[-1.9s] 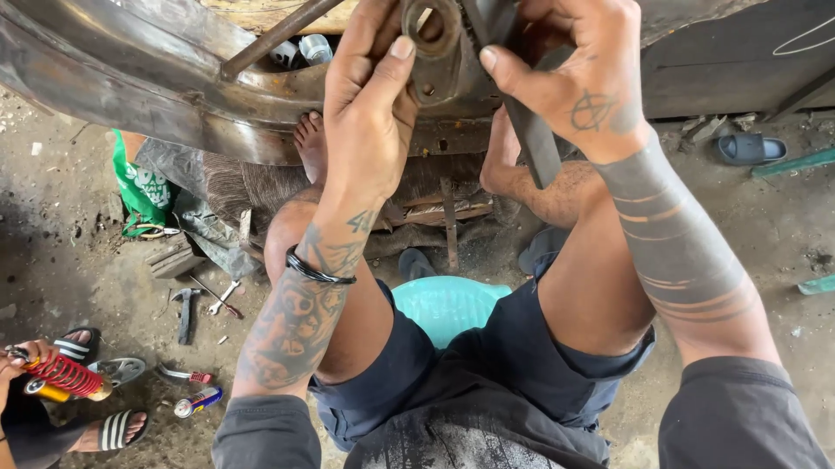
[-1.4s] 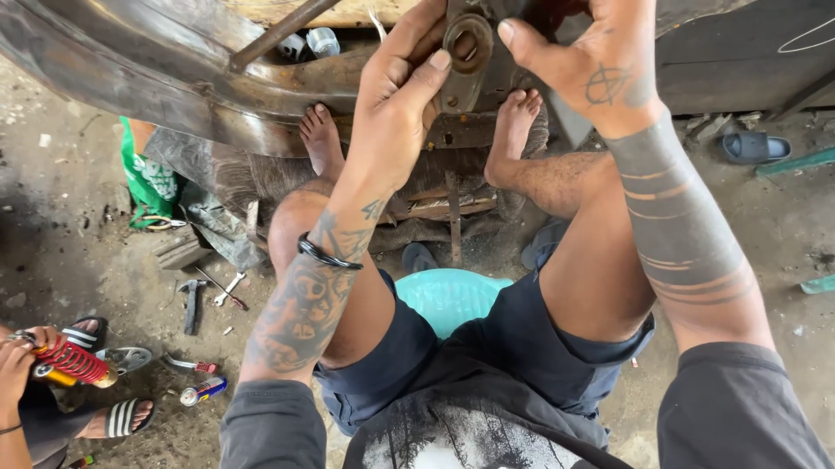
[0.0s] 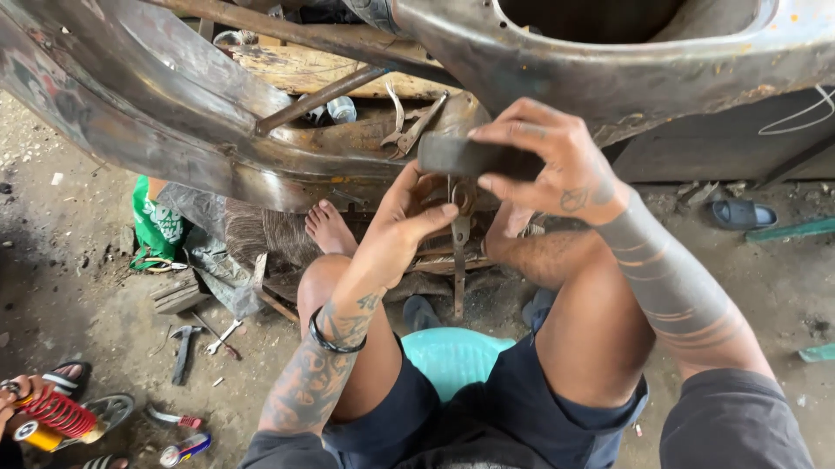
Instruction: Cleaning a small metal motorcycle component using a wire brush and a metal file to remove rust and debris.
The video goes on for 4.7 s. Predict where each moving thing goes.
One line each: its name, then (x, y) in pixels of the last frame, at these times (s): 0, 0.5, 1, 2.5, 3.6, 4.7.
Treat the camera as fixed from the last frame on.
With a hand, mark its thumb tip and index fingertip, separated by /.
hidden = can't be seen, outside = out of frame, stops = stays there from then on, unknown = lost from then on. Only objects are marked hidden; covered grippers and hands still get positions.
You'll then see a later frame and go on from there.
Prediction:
small oval metal flange: (462, 203) (450, 156) (440, 167) (443, 156) stops
dark-handled wire brush: (509, 162) (483, 111) (486, 122) (485, 117) (481, 119) (477, 123)
left hand: (455, 205)/(451, 163) (448, 155)/(441, 126) (444, 149)/(444, 132) stops
right hand: (481, 174)/(472, 135) (461, 130)/(454, 92) (465, 130)/(460, 100) (466, 128)/(461, 96) (464, 131)/(459, 99) (458, 134)/(457, 102)

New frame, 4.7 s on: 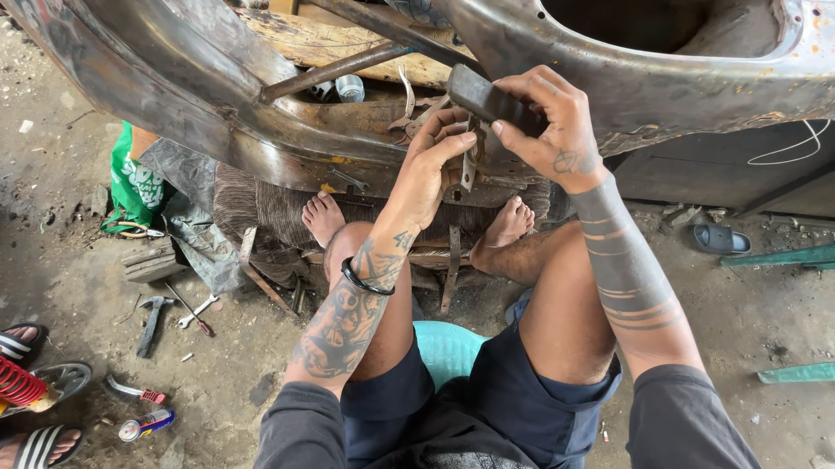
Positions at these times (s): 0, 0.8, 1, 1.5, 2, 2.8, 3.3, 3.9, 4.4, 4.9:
small oval metal flange: (472, 146) (471, 145) (474, 145) (474, 151) (475, 145) (455, 134) (448, 139) stops
left hand: (472, 135)/(474, 115) (472, 136)/(474, 115) (473, 136)/(477, 119) (473, 138)/(476, 116) (471, 137)/(478, 116) (445, 120)/(453, 95) (454, 143)/(465, 113) (453, 149)/(462, 105) (451, 151)/(461, 113) (455, 150)/(469, 120)
right hand: (494, 120)/(495, 87) (495, 120)/(496, 87) (498, 117)/(501, 82) (497, 117)/(500, 84) (498, 108)/(501, 75) (487, 110)/(494, 69) (476, 121)/(479, 83) (488, 111)/(491, 73) (479, 123)/(480, 85) (479, 125)/(482, 87)

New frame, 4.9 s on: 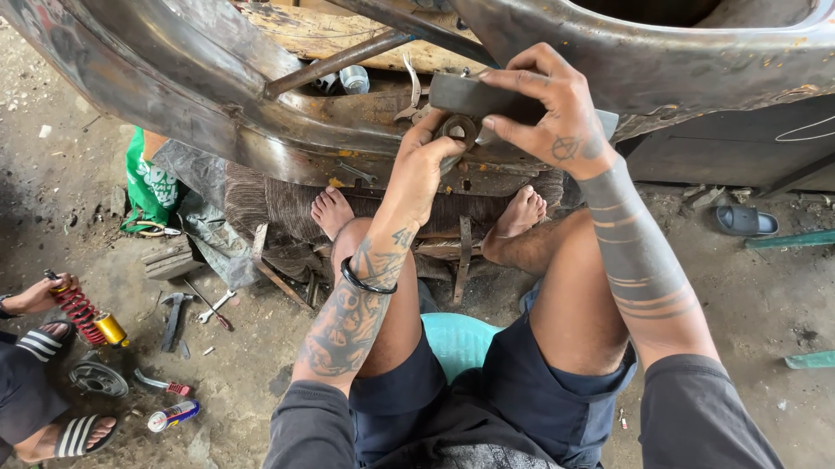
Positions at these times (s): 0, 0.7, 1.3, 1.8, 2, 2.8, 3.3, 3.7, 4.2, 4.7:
small oval metal flange: (455, 132) (439, 124) (437, 122) (429, 119) (429, 120) (432, 130) (443, 121) (430, 114) (459, 127) (465, 117)
left hand: (461, 142)/(475, 110) (437, 131)/(439, 90) (432, 110)/(436, 85) (430, 113)/(434, 81) (432, 113)/(433, 81) (427, 106)/(430, 91) (432, 108)/(429, 85) (422, 106)/(417, 86) (445, 113)/(439, 95) (454, 119)/(443, 81)
right hand: (486, 114)/(487, 75) (487, 114)/(490, 73) (483, 116)/(487, 74) (480, 117)/(483, 75) (480, 120)/(484, 75) (484, 116)/(489, 73) (488, 110)/(493, 68) (476, 120)/(483, 76) (477, 112)/(488, 68) (483, 106)/(495, 60)

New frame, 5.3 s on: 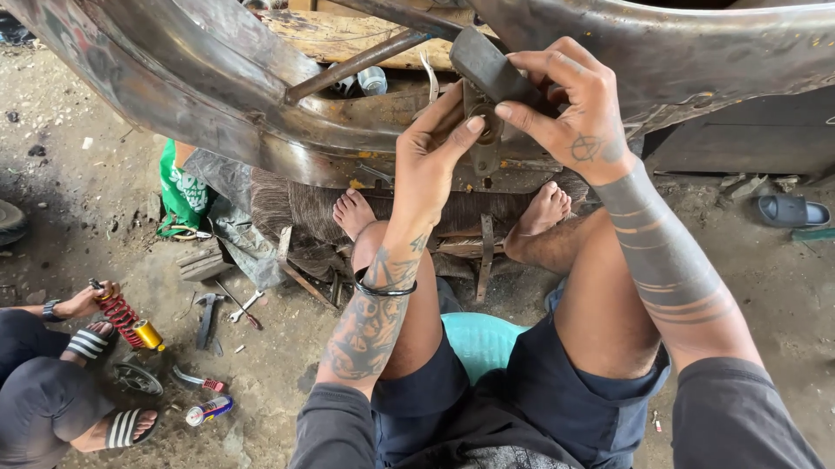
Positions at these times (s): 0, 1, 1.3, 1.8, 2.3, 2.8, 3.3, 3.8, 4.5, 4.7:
small oval metal flange: (483, 125) (475, 134) (455, 126) (472, 135) (467, 130) (452, 122) (495, 141) (460, 125) (458, 131) (453, 126)
dark-handled wire brush: (524, 94) (523, 93) (522, 99) (525, 89) (525, 92) (522, 96) (533, 84) (521, 96) (596, 87) (566, 91)
left hand: (479, 127)/(466, 84) (470, 126)/(474, 93) (453, 122)/(454, 86) (467, 134)/(473, 99) (459, 124)/(456, 83) (450, 119)/(446, 81) (485, 140)/(485, 98) (458, 126)/(457, 90) (440, 132)/(447, 95) (438, 126)/(441, 91)
right hand: (496, 108)/(510, 59) (506, 103)/(508, 61) (502, 106)/(504, 63) (512, 99)/(508, 59) (514, 101)/(510, 61) (506, 103)/(505, 60) (517, 89)/(514, 49) (506, 100)/(507, 54) (599, 73)/(583, 41) (568, 96)/(557, 60)

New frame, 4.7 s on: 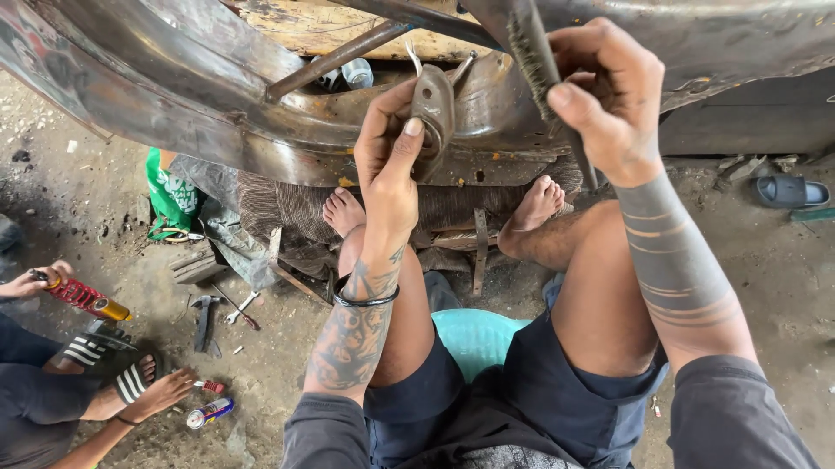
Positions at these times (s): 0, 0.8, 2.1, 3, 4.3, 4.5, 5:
small oval metal flange: (432, 124) (446, 127) (446, 126) (483, 145) (491, 146) (476, 134) (495, 152)
dark-handled wire brush: (552, 82) (526, 123) (522, 124) (530, 128) (541, 122) stops
left hand: (415, 125)/(418, 86) (434, 128)/(418, 105) (444, 127)/(426, 110) (482, 143)/(467, 122) (486, 143)/(472, 119) (478, 135)/(463, 109) (491, 144)/(477, 120)
right hand: (553, 89)/(541, 48) (505, 127)/(523, 92) (501, 128)/(518, 93) (504, 130)/(516, 94) (513, 117)/(535, 95) stops

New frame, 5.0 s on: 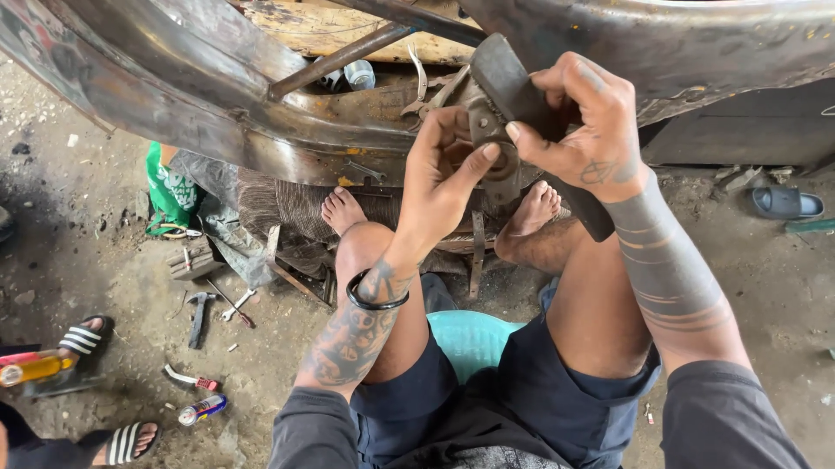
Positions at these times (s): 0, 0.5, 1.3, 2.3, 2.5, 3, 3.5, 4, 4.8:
small oval metal flange: (494, 154) (469, 132) (449, 122) (477, 132) (484, 144) (473, 152) (471, 154) (464, 153) (463, 144)
dark-handled wire brush: (538, 126) (526, 130) (517, 128) (529, 127) (532, 123) (568, 91) (561, 95) (557, 103) (525, 133)
left hand: (491, 146)/(478, 122) (463, 131)/(450, 115) (448, 120)/(438, 106) (468, 128)/(458, 111) (481, 139)/(472, 124) (474, 145)/(471, 121) (476, 147)/(470, 127) (467, 136)/(451, 128) (451, 128)/(442, 116)
right hand: (515, 121)/(537, 98) (505, 127)/(528, 104) (497, 123)/(524, 97) (502, 111)/(526, 91) (508, 100)/(531, 86) (563, 59)/(577, 47) (552, 66)/(569, 56) (547, 73)/(563, 59) (513, 122)/(513, 99)

